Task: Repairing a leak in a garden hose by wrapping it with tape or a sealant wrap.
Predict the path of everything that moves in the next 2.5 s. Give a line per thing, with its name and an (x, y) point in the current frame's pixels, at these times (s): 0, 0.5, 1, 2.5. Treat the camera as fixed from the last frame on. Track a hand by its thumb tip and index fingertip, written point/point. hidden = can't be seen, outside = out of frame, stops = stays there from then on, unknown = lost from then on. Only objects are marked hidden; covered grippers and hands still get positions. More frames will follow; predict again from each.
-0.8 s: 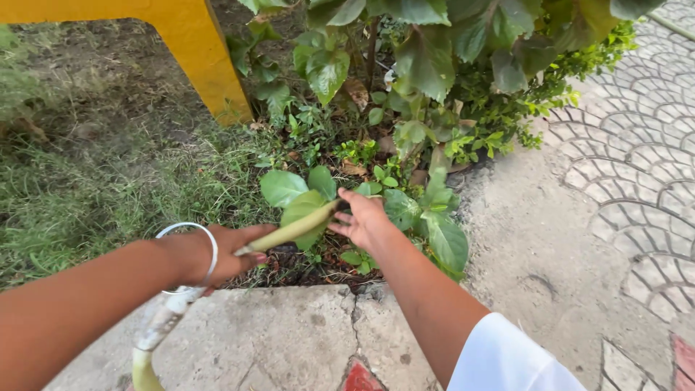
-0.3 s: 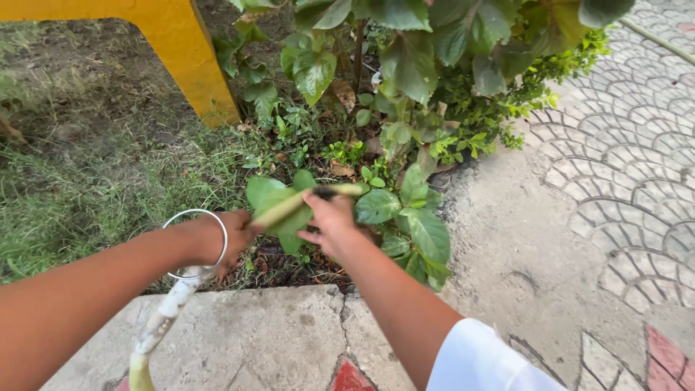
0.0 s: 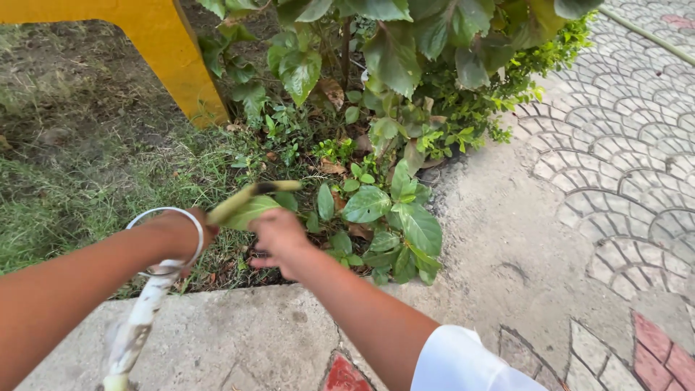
pale green garden hose with white tape: (208, 222) (203, 234) (198, 285) (181, 284)
left hand: (219, 232)/(204, 234) (215, 243)/(205, 246) (227, 277)/(223, 280) (217, 254)/(212, 267)
right hand: (255, 223)/(255, 221) (237, 233)/(248, 228) (295, 216)/(277, 223) (276, 215)/(268, 222)

